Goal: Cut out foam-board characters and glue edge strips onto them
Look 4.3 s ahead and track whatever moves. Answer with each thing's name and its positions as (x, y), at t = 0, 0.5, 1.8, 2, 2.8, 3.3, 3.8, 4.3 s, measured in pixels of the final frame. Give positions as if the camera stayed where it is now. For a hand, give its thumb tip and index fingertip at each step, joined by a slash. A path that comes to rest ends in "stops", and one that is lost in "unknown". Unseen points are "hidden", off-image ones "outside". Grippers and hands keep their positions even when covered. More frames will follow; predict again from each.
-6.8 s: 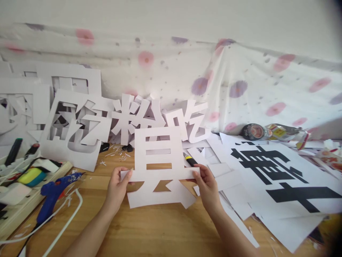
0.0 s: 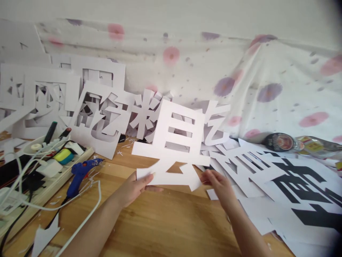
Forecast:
white foam-board character 县: (174, 152) (164, 143) (175, 151) (175, 150) (180, 152) (180, 153) (182, 152) (174, 146)
black and yellow utility knife: (208, 169) (210, 169) (177, 201) (178, 200) (181, 199) (180, 199) (183, 197) (193, 192)
left hand: (154, 174)/(161, 168) (157, 174)/(161, 166) (160, 186)/(165, 176) (158, 188)/(164, 178) (161, 189)/(167, 175) (161, 190)/(168, 176) (161, 189)/(165, 171) (162, 182)/(165, 176)
right hand: (207, 171)/(204, 176) (210, 172)/(214, 168) (174, 209)/(173, 197) (176, 207)/(176, 195) (179, 205)/(178, 194) (179, 204)/(178, 193) (181, 203)/(181, 194) (191, 197)/(187, 189)

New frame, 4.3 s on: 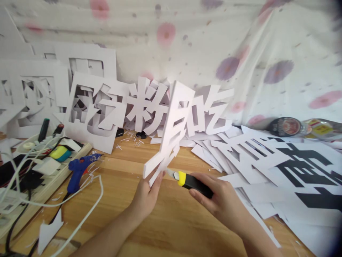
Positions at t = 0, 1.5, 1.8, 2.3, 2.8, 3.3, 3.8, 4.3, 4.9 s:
white foam-board character 县: (172, 137) (176, 150) (174, 154) (170, 149) (166, 147) (165, 148) (166, 137) (178, 121) (169, 166)
white foam-board character 县: (251, 153) (251, 153) (251, 153) (251, 153) (252, 153) (255, 151) (250, 150) (209, 139) (198, 146)
black and yellow utility knife: (193, 183) (214, 172) (223, 175) (224, 175) (231, 183) stops
left hand: (161, 174)/(164, 167) (142, 155)/(145, 163) (139, 156)/(140, 161) (132, 156)/(137, 161) (130, 154)/(135, 161) (130, 155)/(135, 161) (139, 160)/(135, 156) (159, 186)/(184, 181) (181, 178)/(184, 159)
right hand: (191, 188)/(188, 179) (214, 174)/(215, 172) (214, 175)/(214, 172) (212, 169)/(208, 163) (241, 164)/(254, 165) (247, 164)/(262, 165) (247, 167)/(258, 165) (218, 175)/(219, 157) unknown

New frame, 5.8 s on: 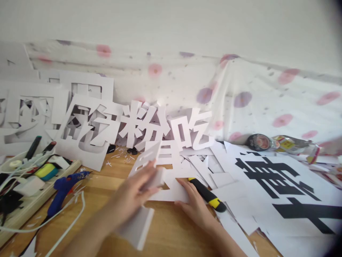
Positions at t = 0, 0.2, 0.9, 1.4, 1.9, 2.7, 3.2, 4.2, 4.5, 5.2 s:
white foam-board character 县: (140, 193) (110, 171) (133, 175) (149, 177) (155, 177) (164, 170) (166, 175) (160, 172) (140, 157) (145, 157)
white foam-board character 县: (167, 170) (162, 172) (166, 177) (171, 168) (163, 177) (169, 164) (170, 169) (191, 168) (248, 157) (256, 172)
left hand: (154, 187)/(159, 166) (105, 153)/(106, 137) (108, 158)/(112, 151) (130, 167)/(131, 165) (138, 181)/(139, 179) (130, 169)/(130, 171) (130, 169)/(129, 168) (134, 170)/(131, 170) (117, 161)/(120, 166) (123, 168)/(125, 169)
right hand: (179, 201)/(177, 181) (178, 202)/(177, 182) (171, 207)/(171, 187) (178, 198)/(179, 181) (185, 187)/(184, 179) (195, 181)/(203, 173) (199, 179)/(195, 184) (205, 175)/(205, 180) (251, 180)/(256, 183) (236, 177)/(235, 174)

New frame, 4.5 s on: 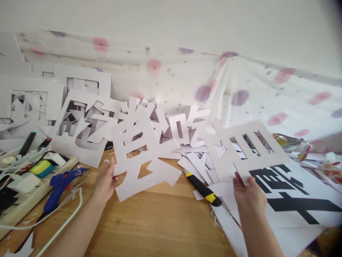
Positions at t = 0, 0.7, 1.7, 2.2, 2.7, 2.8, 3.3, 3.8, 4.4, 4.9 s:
white foam-board character 县: (138, 153) (143, 153) (151, 197) (148, 201) (148, 202) (149, 203) (149, 203) (145, 205) (141, 209) (141, 209)
white foam-board character 县: (243, 153) (251, 168) (256, 171) stops
black and yellow utility knife: (202, 188) (202, 188) (202, 188) (202, 188) (202, 188) (202, 188) (202, 188) (202, 188) (202, 188) (179, 180)
long white foam strip: hidden hidden hidden hidden hidden hidden (215, 171) (182, 193) (135, 226) (119, 229)
left hand: (115, 158)/(118, 163) (121, 164)/(123, 166) (108, 159)/(117, 158) (146, 184)/(144, 170) (152, 200)/(149, 179) (151, 201)/(149, 180) (151, 202)/(149, 181) (147, 199)/(142, 179) (139, 175)/(134, 165) (122, 166)/(123, 160)
right hand: (246, 175)/(251, 178) (231, 173)/(231, 169) (166, 212)/(152, 198) (181, 189)/(178, 180) (188, 180)/(188, 173) (194, 171)/(195, 166) (198, 153)/(203, 146) (175, 161)/(169, 162) (143, 196)/(138, 191) (183, 187)/(177, 173)

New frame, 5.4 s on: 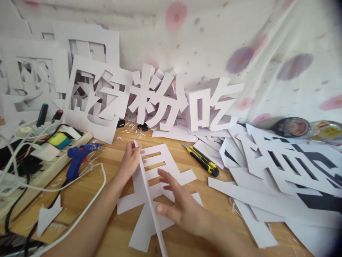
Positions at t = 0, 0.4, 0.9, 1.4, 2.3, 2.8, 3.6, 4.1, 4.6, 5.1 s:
white foam-board character 县: (156, 187) (154, 189) (163, 184) stops
long white foam strip: (150, 198) (181, 190) (180, 163) (167, 184) (163, 193) (164, 193) (162, 191) (162, 187) stops
left hand: (143, 144)/(140, 145) (149, 171)/(147, 144) (151, 183)/(134, 157) (138, 152)/(142, 153) (142, 155)/(145, 155) (142, 156)/(143, 154) (142, 158)/(141, 154) (140, 159)/(142, 157) stops
right hand: (158, 205)/(159, 171) (187, 188)/(177, 166) (203, 179)/(189, 165) (189, 194)/(172, 181) (184, 198)/(171, 187) (183, 197)/(171, 187) (176, 204)/(170, 195) (177, 209)/(168, 190) (179, 211)/(170, 189) (180, 213)/(168, 192)

